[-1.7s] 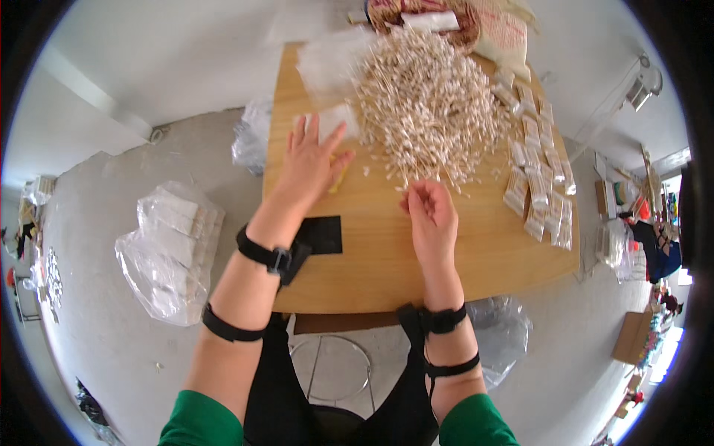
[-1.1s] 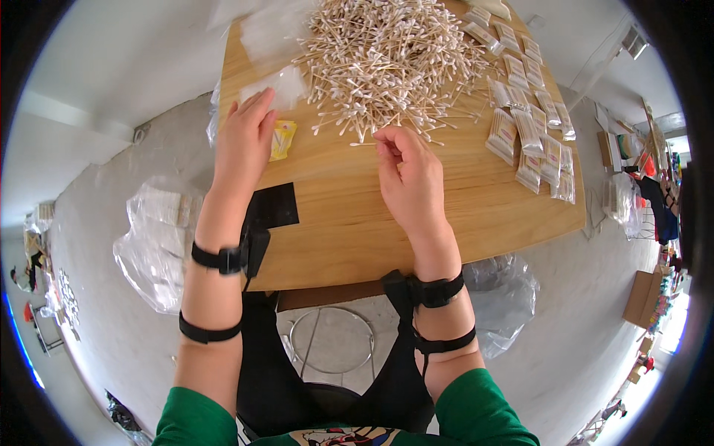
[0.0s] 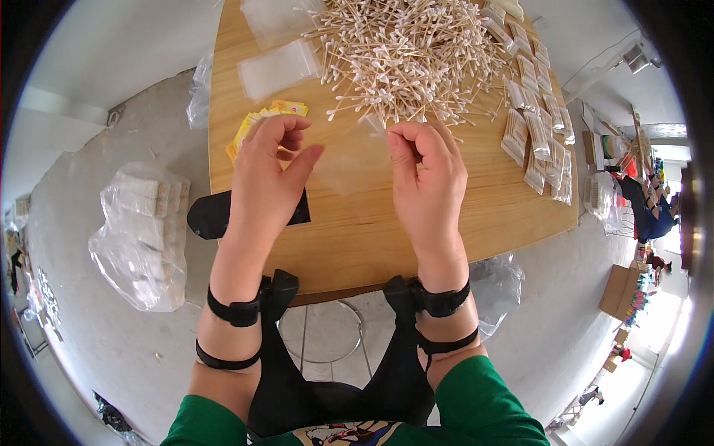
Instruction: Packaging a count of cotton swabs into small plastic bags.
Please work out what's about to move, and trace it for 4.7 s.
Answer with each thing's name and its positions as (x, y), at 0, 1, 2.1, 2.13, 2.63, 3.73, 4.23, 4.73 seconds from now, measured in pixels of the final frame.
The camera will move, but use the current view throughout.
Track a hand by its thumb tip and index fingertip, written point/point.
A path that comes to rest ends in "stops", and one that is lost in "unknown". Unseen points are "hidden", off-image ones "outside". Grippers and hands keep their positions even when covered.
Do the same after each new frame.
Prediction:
small clear plastic bag: (355, 159) (347, 175) (346, 205) (343, 207) (279, 225) (190, 220) (201, 218) (215, 216)
left hand: (321, 147)/(312, 133) (353, 157)/(348, 168) (344, 222)/(347, 153) (343, 223)/(344, 155) (298, 228)/(286, 196) (236, 226)/(244, 174) (252, 240)/(262, 191) (335, 176)/(341, 146)
right hand: (393, 138)/(394, 135) (367, 168)/(366, 149) (352, 209)/(341, 179) (346, 215)/(336, 187) (303, 228)/(293, 215) (341, 176)/(336, 167) (337, 183)/(332, 170) (399, 165)/(389, 146)

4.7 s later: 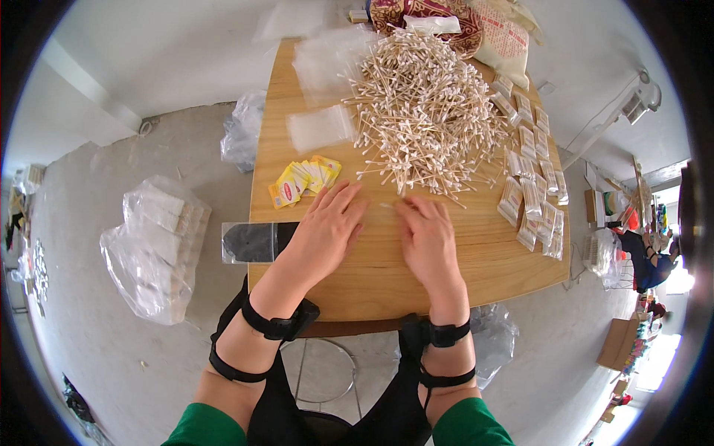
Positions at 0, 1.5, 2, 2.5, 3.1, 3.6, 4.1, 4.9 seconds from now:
left hand: (356, 225)/(364, 201) (354, 234)/(362, 223) (357, 229)/(356, 221) (360, 224)/(358, 220) (349, 223)/(346, 218) (341, 219)/(339, 216) (347, 216)/(343, 213) (365, 237)/(362, 235)
right hand: (409, 221)/(403, 205) (402, 232)/(405, 222) (395, 236)/(397, 232) (392, 233)/(393, 230) (397, 230)/(397, 222) (384, 233)/(384, 223) (386, 232)/(388, 225) (448, 215)/(455, 200)

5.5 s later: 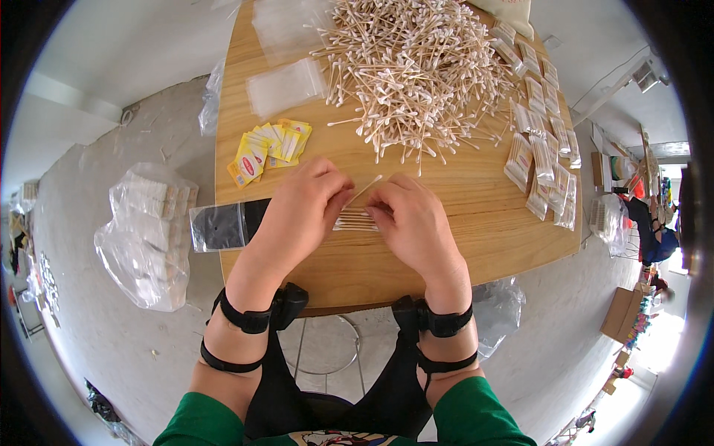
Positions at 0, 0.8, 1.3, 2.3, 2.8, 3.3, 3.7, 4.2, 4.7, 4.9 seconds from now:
small bunch of cotton swabs: (356, 221) (361, 220) (360, 221) (361, 222) (360, 228) (358, 228) (362, 211) (361, 202) stops
left hand: (346, 192)/(344, 188) (346, 203)/(340, 200) (345, 197)/(342, 195) (344, 208)/(342, 204) (347, 221)/(348, 207) (344, 209)/(342, 200) (345, 193)/(341, 183) (349, 207)/(338, 172) (361, 215)/(349, 173) (364, 218)/(351, 176)
right hand: (382, 204)/(382, 200) (388, 203)/(389, 196) (416, 180)/(417, 166) (417, 185)/(420, 180) (388, 197)/(389, 187) (374, 206)/(381, 199) (380, 201)/(384, 188) (374, 203)/(376, 184) (363, 214)/(379, 175) (364, 215)/(374, 177)

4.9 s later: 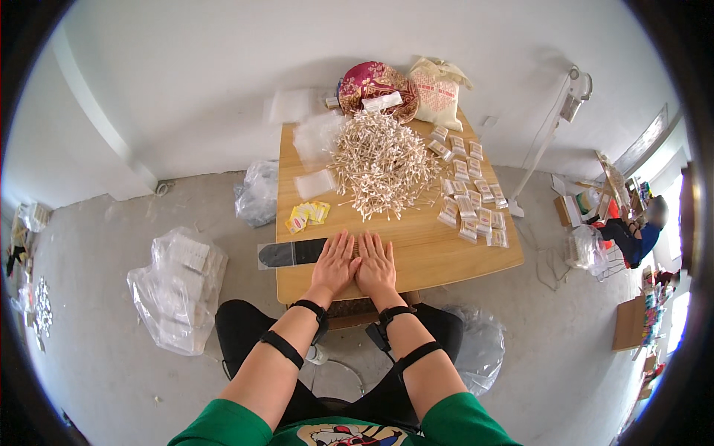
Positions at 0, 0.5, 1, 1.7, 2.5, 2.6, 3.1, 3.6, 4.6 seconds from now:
right hand: (359, 258)/(363, 236) (359, 258)/(362, 235) (360, 267)/(367, 242) (355, 267)/(358, 243) (373, 238)/(373, 236) (369, 240)/(369, 237) (366, 239)/(366, 238) (364, 241)/(366, 241) (366, 264)/(369, 241)

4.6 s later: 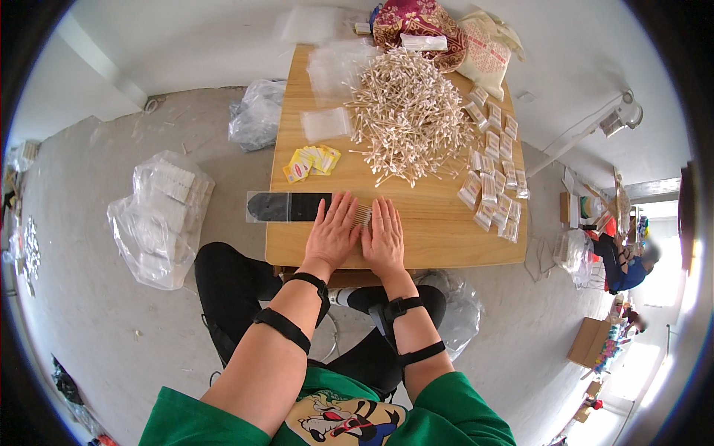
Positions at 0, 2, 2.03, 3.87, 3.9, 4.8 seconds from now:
right hand: (368, 227)/(377, 202) (377, 229)/(372, 226) (377, 229)/(372, 226) (376, 227)/(372, 213) (376, 228)/(372, 213) (374, 212)/(376, 195)

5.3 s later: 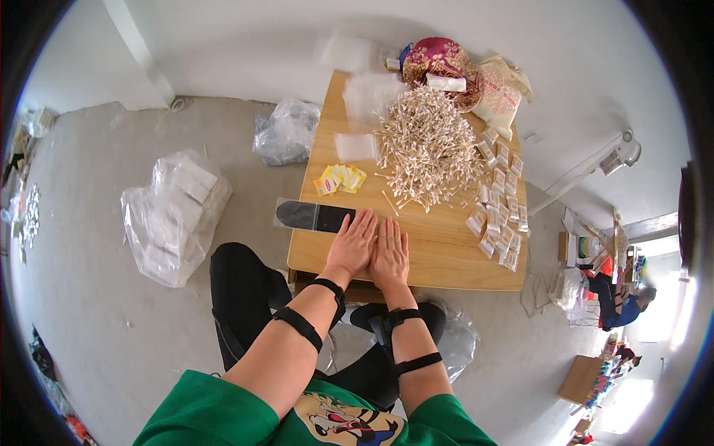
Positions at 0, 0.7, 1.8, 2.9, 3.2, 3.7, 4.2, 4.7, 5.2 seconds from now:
small bunch of cotton swabs: (376, 234) (340, 215) (315, 213) stops
yellow paper label: (327, 184) (327, 184) (327, 184) (325, 180) (326, 181) (334, 218) (331, 210) (322, 212) (314, 213)
left hand: (374, 237)/(375, 216) (317, 216)/(310, 211) (286, 189)/(296, 179) (321, 182)/(312, 179) (321, 179)/(314, 176) (328, 208)/(325, 206) (292, 188)/(309, 184) stops
right hand: (375, 241)/(385, 220) (350, 229)/(356, 206) (314, 231)/(336, 202) (346, 223)/(350, 214) (345, 223)/(350, 213) (338, 214)/(344, 210) (335, 207)/(346, 202) (329, 209)/(337, 205) (322, 208)/(328, 205)

